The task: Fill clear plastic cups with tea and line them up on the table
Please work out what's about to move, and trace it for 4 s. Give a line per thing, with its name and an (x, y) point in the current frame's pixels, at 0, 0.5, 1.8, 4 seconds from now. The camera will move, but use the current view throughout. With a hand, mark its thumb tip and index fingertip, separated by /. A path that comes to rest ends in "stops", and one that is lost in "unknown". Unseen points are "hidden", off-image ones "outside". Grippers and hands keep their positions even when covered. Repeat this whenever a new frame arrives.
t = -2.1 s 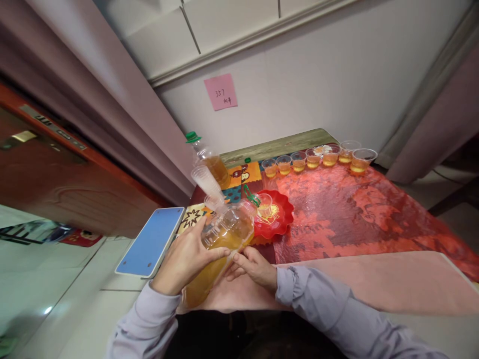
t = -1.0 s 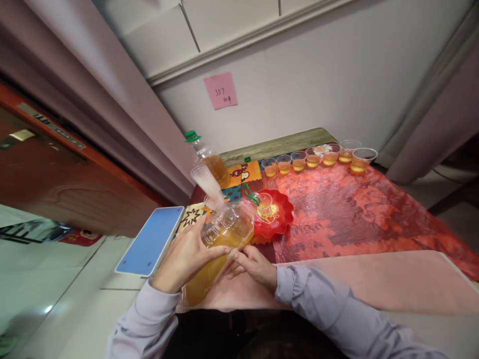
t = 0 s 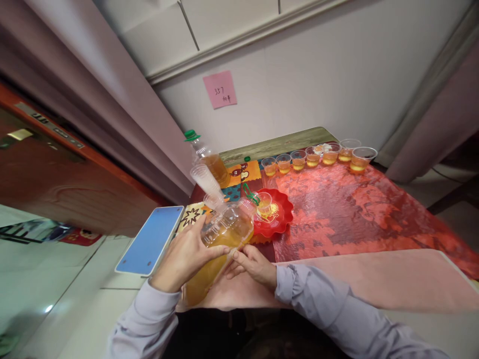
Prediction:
open tea jug with green handle: (220, 242) (220, 243) (206, 254) (196, 260)
clear plastic cup: (264, 203) (264, 203) (259, 208) (337, 163)
left hand: (227, 244)/(213, 217) (227, 244)/(215, 217) (207, 269)/(176, 246) (200, 279)/(165, 261)
right hand: (232, 253)/(223, 258) (231, 253)/(224, 257) (260, 212)/(264, 199) (322, 154)/(336, 146)

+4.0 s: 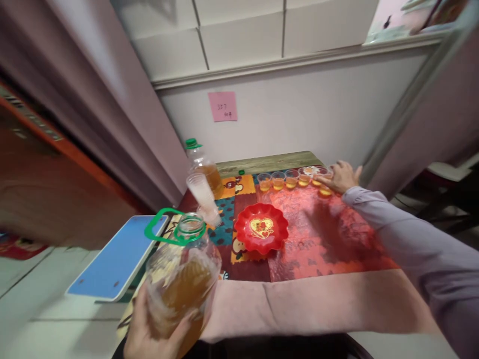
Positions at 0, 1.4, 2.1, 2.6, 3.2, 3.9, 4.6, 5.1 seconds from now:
open tea jug with green handle: (183, 281) (186, 282) (188, 279) (188, 274) (196, 272) (212, 265) stops
clear plastic cup: hidden hidden (255, 211) (260, 222) stops
left hand: (187, 305)/(145, 282) (191, 308)/(148, 281) (194, 304)/(151, 277) (195, 302)/(151, 275) (201, 294)/(163, 267) (217, 275)/(189, 241) (219, 273)/(199, 239) (218, 271)/(202, 237)
right hand: (314, 175)/(325, 170) (208, 220)/(208, 218) (257, 214)/(258, 217) (265, 226)/(263, 224) (208, 308)/(208, 278) (223, 289)/(219, 273) (222, 285)/(218, 279) (221, 284)/(216, 280)

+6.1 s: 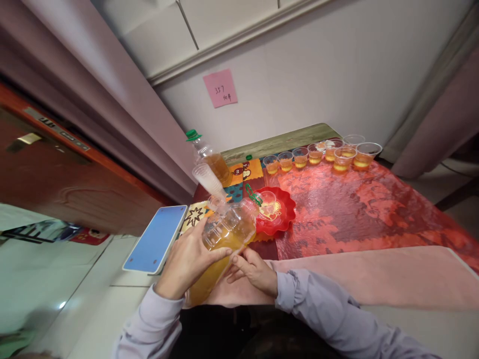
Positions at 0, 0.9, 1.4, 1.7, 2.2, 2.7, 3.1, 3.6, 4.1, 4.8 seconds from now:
open tea jug with green handle: (222, 242) (222, 242) (222, 242) (222, 242) (222, 242) (222, 243) (222, 243) (222, 243) (207, 251) (207, 253)
left hand: (227, 245)/(213, 216) (229, 244)/(214, 214) (229, 245)/(214, 214) (228, 245)/(213, 214) (228, 245)/(214, 214) (228, 245)/(215, 215) (229, 245)/(213, 215) (226, 250)/(207, 220) (211, 265)/(183, 240) (210, 272)/(176, 248)
right hand: (230, 256)/(228, 255) (231, 255)/(227, 254) (231, 255)/(228, 254) (231, 255)/(227, 254) (231, 255)/(228, 255) (231, 255)/(228, 256) (231, 256)/(229, 257) (230, 258)/(230, 253) (228, 276)/(226, 247) (267, 211)/(270, 188)

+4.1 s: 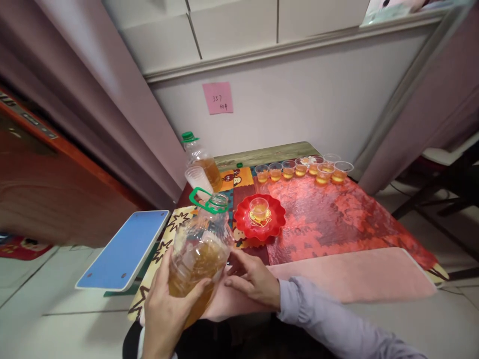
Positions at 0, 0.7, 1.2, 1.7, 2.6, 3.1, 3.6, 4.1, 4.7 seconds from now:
open tea jug with green handle: (199, 257) (199, 259) (193, 262) (192, 260) (193, 263) (193, 264) (192, 265) (192, 265) (194, 262)
clear plastic cup: (259, 209) (259, 208) (258, 207) (285, 176) (306, 173) stops
left hand: (204, 272)/(172, 245) (203, 280)/(163, 254) stops
right hand: (223, 283)/(220, 253) (260, 218)/(262, 195) (256, 218)/(257, 200) (280, 180)/(288, 171) (301, 171)/(311, 169) (246, 185)/(247, 187) (206, 219)/(203, 211) (206, 206)/(208, 209) (257, 211)/(259, 213)

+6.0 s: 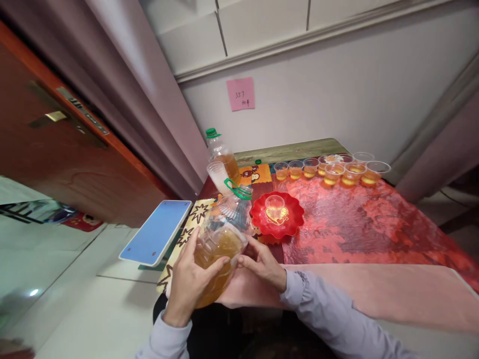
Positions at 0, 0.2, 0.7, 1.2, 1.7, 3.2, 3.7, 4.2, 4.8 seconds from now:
open tea jug with green handle: (219, 246) (222, 245) (227, 240) (230, 238) stops
left hand: (226, 254)/(200, 226) (227, 252)/(205, 222) (231, 247)/(213, 217) (234, 243)/(223, 210) (233, 241)/(222, 209) (238, 238)/(222, 207) stops
right hand: (237, 260)/(232, 238) (236, 261)/(233, 244) (238, 257)/(234, 249) (240, 253)/(235, 249) (240, 252)/(236, 249) (243, 250)/(236, 249) stops

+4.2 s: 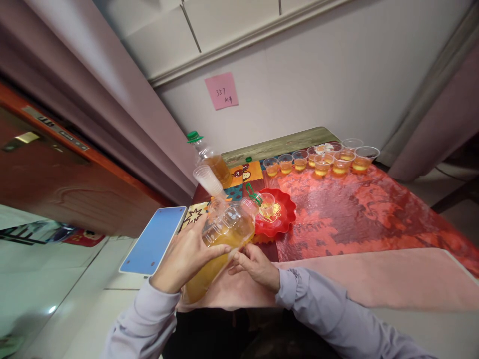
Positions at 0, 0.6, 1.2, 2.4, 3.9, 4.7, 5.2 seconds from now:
open tea jug with green handle: (221, 243) (221, 243) (221, 244) (220, 242) (204, 255) (202, 259) (200, 261)
left hand: (229, 243)/(214, 211) (228, 243)/(211, 212) (229, 243)/(212, 212) (225, 249)/(207, 217) (209, 270)/(176, 250) (207, 277)/(173, 256) (205, 275)/(175, 254)
right hand: (232, 255)/(228, 252) (232, 254)/(228, 253) (232, 255)/(227, 253) (233, 256)/(232, 247) (227, 264)/(228, 258) (265, 213)/(264, 190) (259, 208)/(260, 192)

